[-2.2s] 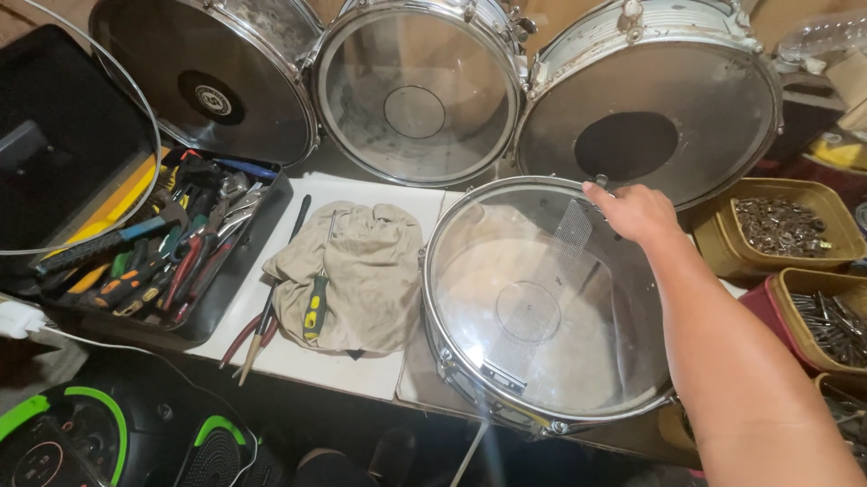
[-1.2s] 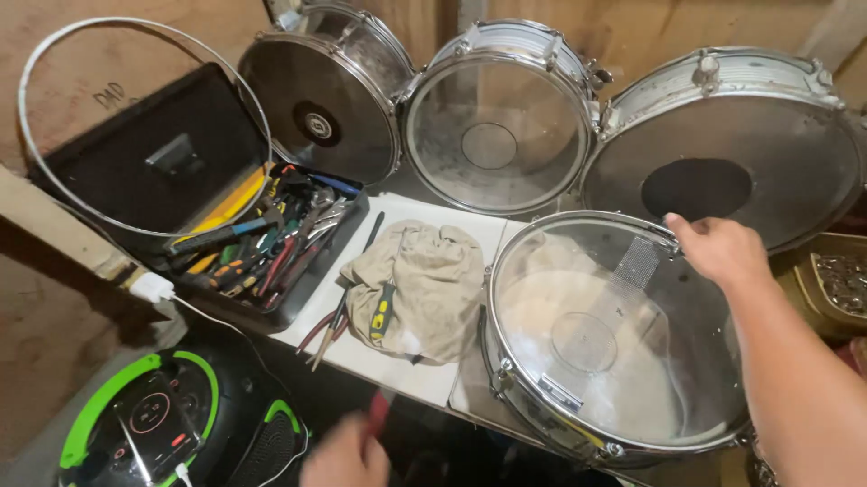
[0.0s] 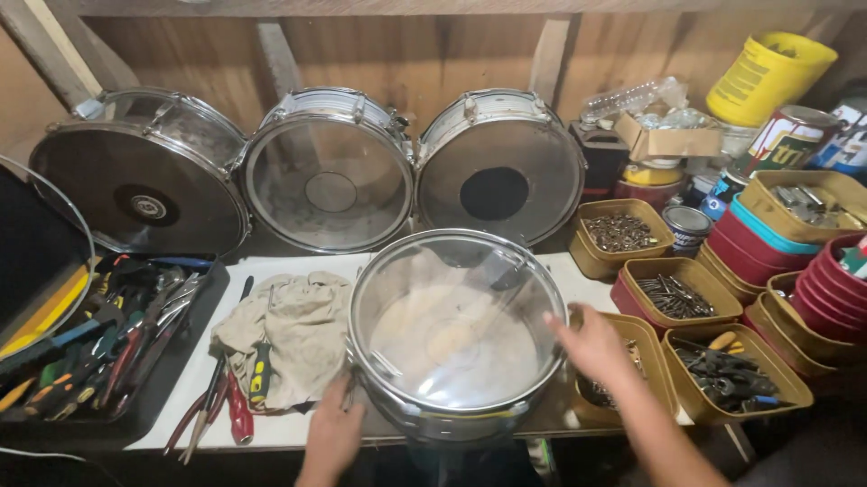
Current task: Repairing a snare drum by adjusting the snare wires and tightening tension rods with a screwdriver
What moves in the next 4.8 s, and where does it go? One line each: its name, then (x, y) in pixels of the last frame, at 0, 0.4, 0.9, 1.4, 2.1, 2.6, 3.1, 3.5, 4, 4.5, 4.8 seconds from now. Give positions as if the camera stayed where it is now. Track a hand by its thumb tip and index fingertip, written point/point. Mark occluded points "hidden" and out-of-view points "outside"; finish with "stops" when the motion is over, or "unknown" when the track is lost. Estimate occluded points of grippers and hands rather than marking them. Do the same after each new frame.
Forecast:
chrome snare drum with clear head and snare wires: (455, 331) (447, 336) (455, 333) (445, 335) (449, 326) (443, 330) (459, 321) (480, 318) (498, 321) stops
left hand: (359, 402)/(349, 370) (335, 382)/(335, 365) (334, 373)/(341, 364) (321, 397)/(327, 392) (385, 378)/(353, 349) (379, 378)/(347, 350) (363, 403)/(354, 392) (361, 432)/(348, 411) (364, 435)/(351, 416) stops
right hand: (543, 315)/(572, 304) (535, 305)/(547, 285) (536, 293)/(535, 281) (605, 261)/(600, 264) (551, 257)/(581, 285) (561, 257)/(568, 290) (564, 255)/(567, 286) (572, 250)/(583, 277) (583, 250)/(600, 279) (586, 253)/(596, 280) (585, 254)/(591, 289)

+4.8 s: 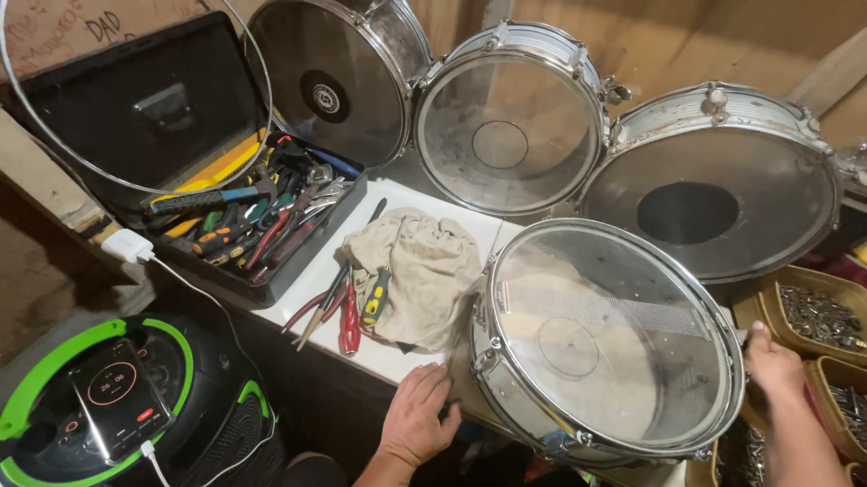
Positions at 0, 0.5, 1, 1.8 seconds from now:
left hand: (455, 401)/(450, 381) (454, 399)/(449, 381) (454, 393)/(456, 385) (465, 409)/(464, 393)
right hand: (758, 318)/(741, 358) (758, 319)/(746, 359) (761, 320)/(760, 357) (755, 312)/(763, 349)

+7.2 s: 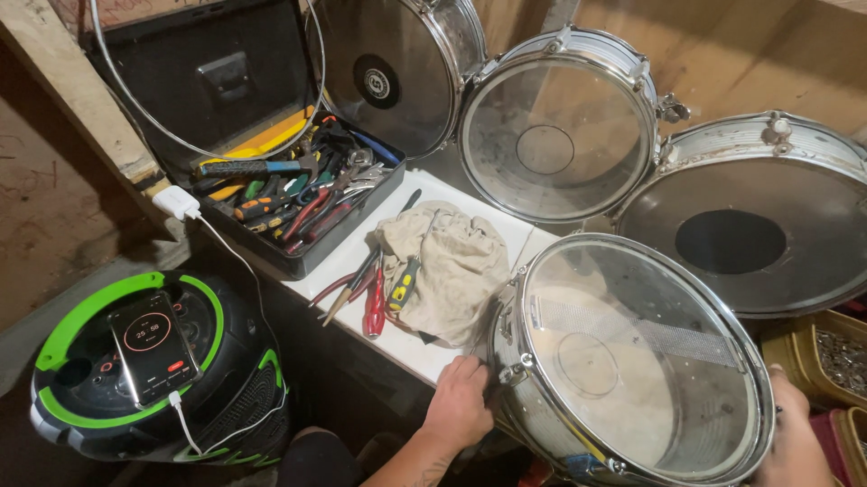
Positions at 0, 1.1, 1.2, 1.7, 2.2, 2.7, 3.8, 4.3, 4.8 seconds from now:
chrome snare drum with clear head and snare wires: (634, 364) (595, 363) (602, 365) (618, 366) (618, 367) (614, 366) (572, 347) stops
left hand: (480, 406)/(482, 389) (453, 406)/(463, 379) (461, 410)/(465, 385) (464, 403)/(467, 391) (468, 404)/(467, 394) (463, 409)/(467, 389) (456, 365)/(443, 326) (463, 357)/(447, 339) (457, 355)/(447, 346)
right hand: (803, 405)/(821, 367) (765, 357)/(742, 384) (768, 359)/(750, 386) (772, 349)/(765, 398) (768, 361)/(753, 372) (766, 357)/(745, 363) (777, 375)/(767, 389) stops

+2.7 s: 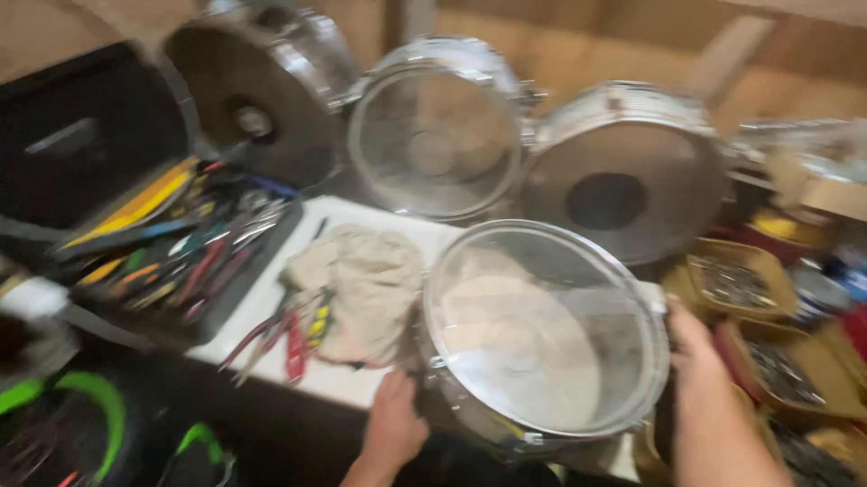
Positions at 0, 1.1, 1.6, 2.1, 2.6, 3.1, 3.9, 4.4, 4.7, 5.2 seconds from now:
chrome snare drum with clear head and snare wires: (542, 335) (501, 328) (503, 326) (502, 326) (500, 327) (498, 327) (500, 329) (523, 332) (532, 332) (545, 335)
left hand: (413, 418)/(412, 398) (402, 376)/(381, 342) (404, 367)/(387, 354) (399, 367)/(388, 361) (401, 369)/(388, 358) (400, 366)/(382, 353) (401, 372)/(384, 357) (389, 385)/(400, 360) (401, 392)/(405, 375) (406, 395)/(405, 387)
right hand: (663, 291)/(651, 301) (670, 304)/(666, 319) (672, 305)/(666, 323) (669, 310)/(667, 322) (665, 315)/(662, 324) (659, 316)/(665, 328) (665, 317)/(662, 326) (652, 302)/(655, 330) (647, 311)/(662, 318) (653, 317)/(681, 319)

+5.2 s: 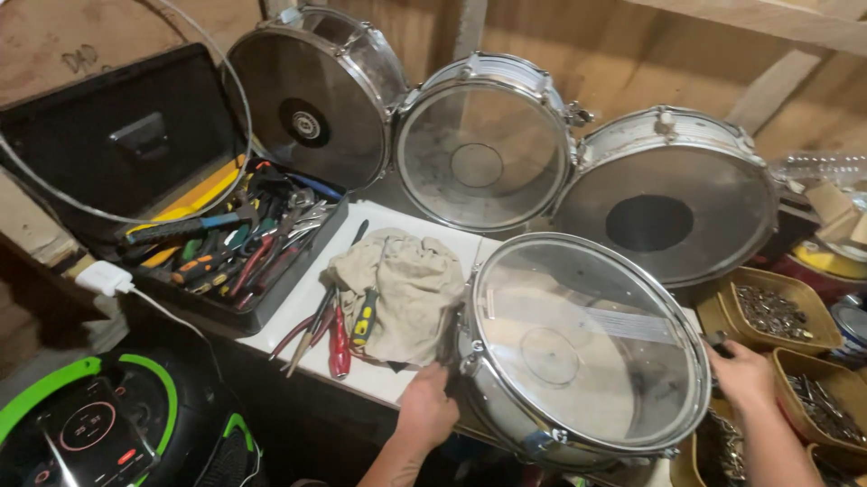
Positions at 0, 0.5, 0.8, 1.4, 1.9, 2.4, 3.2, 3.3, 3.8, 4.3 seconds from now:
chrome snare drum with clear head and snare wires: (587, 349) (581, 350) (578, 347) (579, 347) (578, 347) (584, 349) (582, 375) (583, 377) stops
left hand: (445, 399)/(444, 391) (453, 402)/(442, 401) (459, 393)/(444, 399) (463, 383)/(460, 389) (444, 394)/(461, 382) (451, 404)/(451, 400) (481, 463)/(463, 463) (456, 423)/(455, 412) (460, 380)/(461, 367) (458, 382)/(459, 367)
right hand: (698, 340)/(725, 344) (602, 303)/(611, 309) (458, 335)/(497, 313) (470, 331)/(493, 315) (465, 334)/(500, 313) (477, 363)/(499, 311) (505, 437)/(494, 367) (505, 436)/(496, 367) (499, 438)/(494, 366) (496, 436)/(495, 364)

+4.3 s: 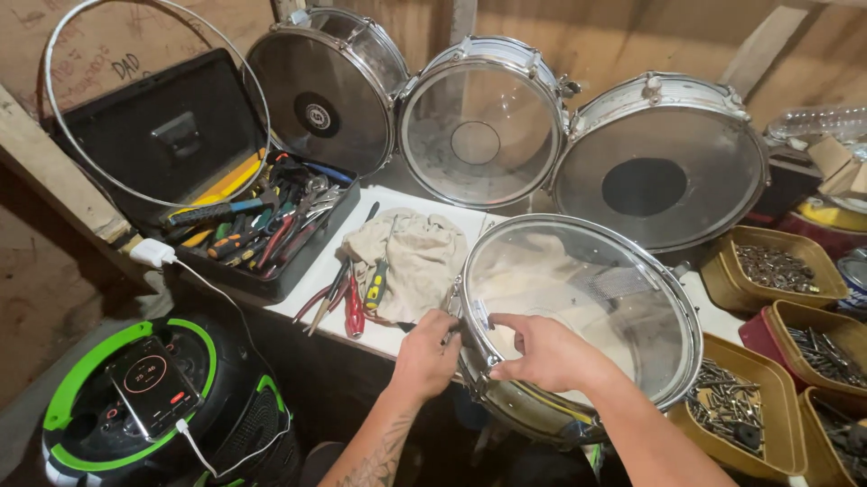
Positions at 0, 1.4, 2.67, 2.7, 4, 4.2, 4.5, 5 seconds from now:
chrome snare drum with clear head and snare wires: (577, 327) (578, 330) (576, 306) (576, 305) (575, 302) (573, 301) (580, 293) (581, 292)
left hand: (459, 336)/(461, 324) (466, 335)/(468, 321) (472, 353)/(474, 347) (475, 360)/(472, 350) (496, 350)/(497, 348) (448, 363)/(445, 364) (382, 362)/(380, 359) (370, 309)/(351, 296)
right hand: (491, 376)/(492, 317) (494, 377)/(487, 319) (585, 404)/(596, 425) (590, 400)/(601, 420) (490, 377)/(480, 394) (489, 367)/(491, 368) (498, 360)/(498, 359) (499, 363)/(497, 362)

